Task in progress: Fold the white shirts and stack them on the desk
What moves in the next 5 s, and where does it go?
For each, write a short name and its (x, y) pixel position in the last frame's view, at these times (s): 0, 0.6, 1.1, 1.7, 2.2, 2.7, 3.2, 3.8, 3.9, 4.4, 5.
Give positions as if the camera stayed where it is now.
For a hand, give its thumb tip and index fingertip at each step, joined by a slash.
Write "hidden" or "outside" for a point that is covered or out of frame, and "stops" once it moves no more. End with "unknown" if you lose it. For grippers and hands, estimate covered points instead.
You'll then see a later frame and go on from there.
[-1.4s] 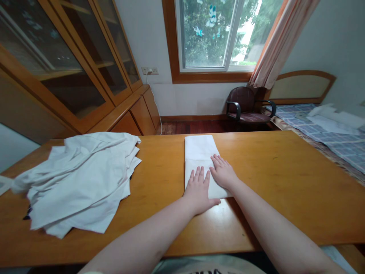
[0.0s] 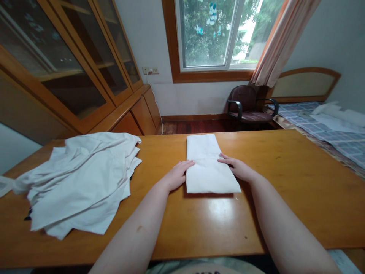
white shirt: (208, 165) (204, 155) (204, 154) (201, 150) (201, 158) (202, 163) (202, 168) (203, 169) (204, 170) stops
left hand: (190, 174)/(196, 164) (185, 159)/(188, 161) (189, 164)/(187, 160) (186, 162)/(178, 151) (184, 160)/(181, 155) (187, 162)/(181, 153) (185, 161)/(184, 158) (183, 161)/(184, 156) (183, 161)/(184, 155) (183, 162)/(184, 156) (208, 179)/(204, 160)
right hand: (223, 168)/(217, 161) (217, 165)/(215, 162) (217, 163)/(215, 162) (221, 158)/(220, 156) (220, 159)/(220, 158) (220, 159)/(222, 165) (220, 159)/(220, 159) (220, 159)/(220, 159) (220, 159)/(221, 159) (220, 160)/(221, 159) (208, 167)/(205, 156)

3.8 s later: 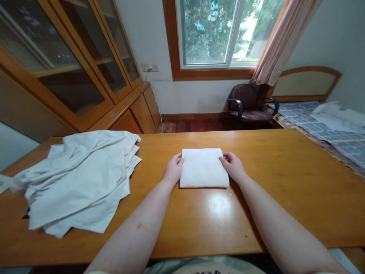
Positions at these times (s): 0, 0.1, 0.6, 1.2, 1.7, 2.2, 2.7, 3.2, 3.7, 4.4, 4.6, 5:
white shirt: (204, 167) (204, 169) (204, 170) (205, 170) (205, 170) (206, 170) (198, 169) (196, 172) (196, 171) (197, 172) (198, 172) (204, 175)
left hand: (183, 160)/(184, 154) (183, 160)/(184, 154) (183, 161)/(184, 155) (209, 177)/(204, 158) (203, 172)/(193, 156) (203, 172)/(194, 156) (190, 164)/(188, 154) (207, 178)/(197, 158) (200, 171)/(197, 159) (208, 184)/(202, 161) (201, 173)/(196, 158) (203, 176)/(198, 159)
right hand: (220, 158)/(221, 157) (220, 158)/(221, 158) (220, 159)/(222, 158) (209, 166)/(205, 155) (207, 166)/(210, 153) (215, 161)/(214, 153) (212, 165)/(209, 163) (207, 170)/(205, 157) (207, 169)/(206, 159) (204, 177)/(202, 160) (205, 175)/(202, 162) (205, 170)/(206, 157)

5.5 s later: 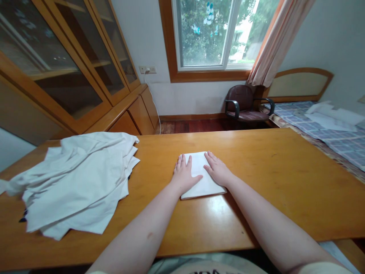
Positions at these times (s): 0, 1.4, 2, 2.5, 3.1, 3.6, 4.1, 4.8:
white shirt: (201, 174) (200, 181) (208, 212) (197, 173) (214, 156) (287, 143) (283, 154) (282, 147)
left hand: (202, 176)/(190, 156) (181, 165)/(193, 154) (196, 179)/(199, 174) (182, 158)/(182, 153) stops
right hand: (205, 166)/(205, 154) (210, 164)/(203, 161) (207, 183)/(201, 185) (218, 159)/(210, 160) (232, 148)/(220, 148) (308, 147)/(302, 141) (290, 145)/(304, 141) (265, 143)/(274, 139)

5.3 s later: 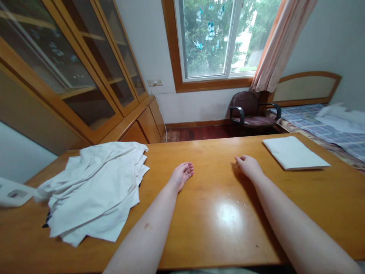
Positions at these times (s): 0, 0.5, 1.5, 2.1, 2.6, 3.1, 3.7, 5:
white shirt: (98, 187) (98, 187) (114, 158) (168, 193) (174, 192) (199, 179) (201, 203) (221, 211)
left hand: (188, 166)/(190, 164) (186, 177)/(182, 165) (109, 154)/(103, 149) (168, 189)/(168, 172) (136, 181)/(136, 173) (179, 195)/(190, 177) (165, 178)/(152, 173) (192, 175)/(189, 157)
right hand: (237, 156)/(240, 163) (233, 159)/(236, 166) (233, 160)/(235, 166) (232, 159)/(234, 165) (216, 191)/(208, 175) (233, 165)/(228, 162) (224, 190)/(223, 193) (230, 163)/(227, 159)

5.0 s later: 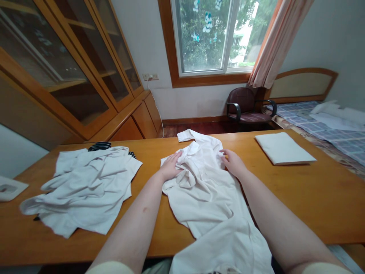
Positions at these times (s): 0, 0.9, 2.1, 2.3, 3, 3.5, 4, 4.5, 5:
white shirt: (210, 204) (210, 206) (207, 201) (205, 202) (205, 199) (206, 198) (208, 198) (208, 198) (204, 196)
left hand: (184, 170)/(181, 153) (184, 170)/(180, 153) (157, 162)/(157, 158) (153, 161)/(156, 155) (171, 163)/(165, 155) (152, 157)/(154, 152) (184, 180)/(181, 159) (183, 179)/(181, 159) (181, 176)/(177, 157)
right hand: (221, 158)/(218, 155) (222, 165)/(223, 155) (248, 152)/(251, 150) (249, 149)/(255, 145) (230, 152)/(239, 148) (249, 147)/(250, 142) (224, 157)/(230, 152) (237, 154)/(239, 152) (244, 150)/(245, 143)

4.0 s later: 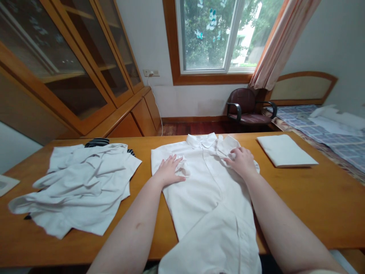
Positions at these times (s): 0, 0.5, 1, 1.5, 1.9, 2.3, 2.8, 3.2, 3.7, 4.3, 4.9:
white shirt: (209, 199) (209, 199) (206, 197) (204, 197) (199, 193) (195, 195) (194, 194) (194, 193) (194, 192) (212, 194) (208, 194)
left hand: (185, 180)/(182, 158) (184, 179)/(181, 158) (181, 175)/(178, 156) (179, 168)/(171, 150) (176, 162)/(175, 157) (177, 163)/(166, 149) (186, 173)/(181, 157) (187, 169)/(182, 155) unknown
right hand: (226, 158)/(232, 152) (240, 154)/(242, 153) (248, 151)/(249, 144) (233, 153)/(236, 149) (219, 169)/(221, 156) (230, 157)/(243, 148) (229, 159)/(233, 154) (228, 174)/(230, 172) (231, 179)/(232, 180) (291, 221)/(301, 224) (225, 163)/(230, 149)

